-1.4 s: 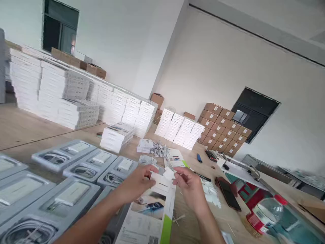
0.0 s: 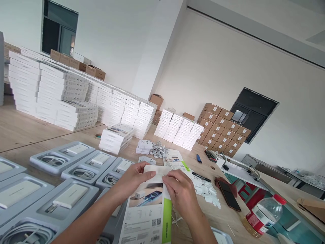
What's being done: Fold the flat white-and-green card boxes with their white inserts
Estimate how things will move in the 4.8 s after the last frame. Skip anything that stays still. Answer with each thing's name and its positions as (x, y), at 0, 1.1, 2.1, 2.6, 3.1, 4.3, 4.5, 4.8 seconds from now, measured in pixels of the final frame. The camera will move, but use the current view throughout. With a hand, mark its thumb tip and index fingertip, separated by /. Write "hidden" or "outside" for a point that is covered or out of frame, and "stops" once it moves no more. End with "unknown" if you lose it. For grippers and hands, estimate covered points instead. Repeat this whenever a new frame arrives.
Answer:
white-and-green card box: (147, 207) (151, 208) (154, 205) (148, 197) (152, 198) (160, 191) (158, 199) (156, 207)
left hand: (156, 173)/(155, 173) (160, 179)/(160, 177) (155, 170)/(159, 171) (142, 165)/(161, 174) (153, 188)/(169, 186) (155, 165)/(152, 152) (155, 166)/(154, 156) (158, 173)/(160, 163)
right hand: (169, 179)/(162, 181) (169, 180)/(169, 168) (178, 170)/(176, 172) (186, 166)/(186, 163) (184, 167)/(180, 176) (175, 172)/(179, 156) (178, 170)/(174, 164) (180, 168)/(177, 163)

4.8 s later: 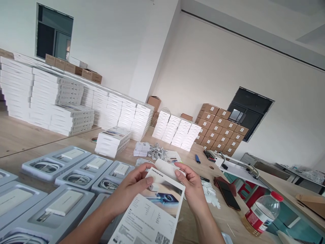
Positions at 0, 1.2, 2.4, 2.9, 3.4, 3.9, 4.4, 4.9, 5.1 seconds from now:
white-and-green card box: (152, 210) (155, 214) (155, 215) (156, 212) (123, 165) (123, 165) (121, 166) (122, 166) (131, 164)
left hand: (153, 176)/(157, 165) (161, 185)/(162, 165) (158, 187)/(163, 177) (157, 181)/(161, 170) (120, 156)/(125, 154) (119, 157)/(124, 156) (111, 158)/(113, 159) (113, 158)/(114, 160) (115, 158)/(120, 157)
right hand: (176, 169)/(174, 165) (172, 179)/(174, 181) (172, 177)/(170, 187) (177, 171)/(172, 179) (180, 171)/(176, 172) (149, 166)/(147, 169) (136, 165)/(138, 164) unknown

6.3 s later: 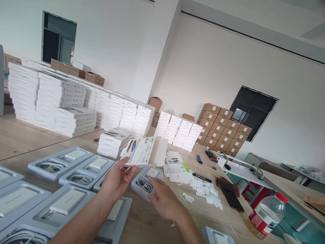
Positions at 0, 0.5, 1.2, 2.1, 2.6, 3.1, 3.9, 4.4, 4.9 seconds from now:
white-and-green card box: (145, 151) (146, 151) (130, 142) (159, 164) (167, 181) (156, 196) (155, 210) stops
white hang tab insert: (124, 152) (123, 151) (102, 146) (139, 176) (159, 213) (148, 234) hidden hidden hidden
grey tray with charger and cable: (113, 219) (106, 231) (132, 211) hidden hidden hidden hidden hidden hidden
left hand: (129, 158)/(130, 156) (129, 158)/(131, 156) (119, 153)/(119, 146) (155, 178)/(151, 167) (154, 173)/(153, 157) (152, 173)/(150, 159) (157, 186)/(162, 172) (156, 184)/(158, 166) (157, 186)/(161, 170)
right hand: (153, 192)/(149, 182) (120, 231)/(120, 200) (147, 217)/(147, 182) (183, 162)/(188, 152) (188, 164)/(191, 151) (174, 169)/(169, 167) (174, 172)/(174, 177) (168, 179)/(169, 181) (167, 180)/(169, 183)

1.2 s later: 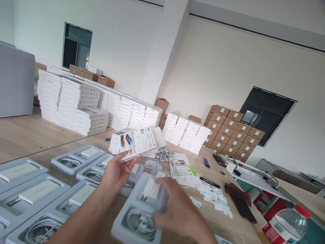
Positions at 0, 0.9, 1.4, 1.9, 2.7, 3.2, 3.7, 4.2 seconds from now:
white-and-green card box: (140, 142) (167, 164) (176, 183) (164, 196) (164, 210) (163, 210) (162, 211) (161, 208)
white hang tab insert: (114, 144) (148, 176) (168, 213) (158, 233) hidden hidden hidden hidden
left hand: (130, 152)/(129, 145) (163, 178)/(159, 167) (163, 174)/(162, 158) (161, 173)/(159, 159) (166, 186)/(170, 173) (165, 185)/(166, 167) (166, 187)/(169, 171) (164, 180)/(166, 170)
right hand: (156, 216)/(156, 182) (192, 164)/(196, 154) (197, 166)/(200, 153) (183, 171)/(177, 168) (182, 173)/(182, 178) (176, 180)/(177, 182) (175, 181)/(178, 184) (179, 178)/(176, 180)

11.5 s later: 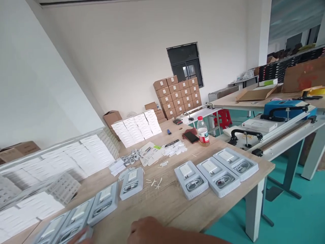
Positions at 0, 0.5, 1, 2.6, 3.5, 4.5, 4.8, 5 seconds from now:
white-and-green card box: hidden hidden hidden (139, 192) (143, 216) (141, 217) (141, 221) (144, 222)

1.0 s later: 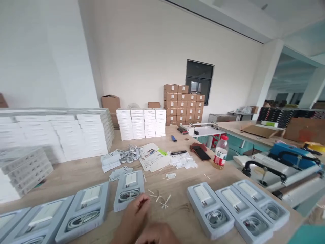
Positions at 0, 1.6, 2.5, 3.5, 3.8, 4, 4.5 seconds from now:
white-and-green card box: hidden (144, 206) outside outside outside outside outside
left hand: (151, 201)/(150, 208) (144, 205)/(149, 201) (144, 213)/(146, 209) (148, 222)/(150, 218) (148, 224)/(151, 219) (148, 226)/(153, 218) (147, 228)/(154, 222)
right hand: (140, 229)/(132, 230) outside/(161, 240) (156, 206)/(150, 208) (155, 214)/(161, 216) (170, 183)/(169, 183) (182, 167)/(179, 166) (182, 170)/(180, 169)

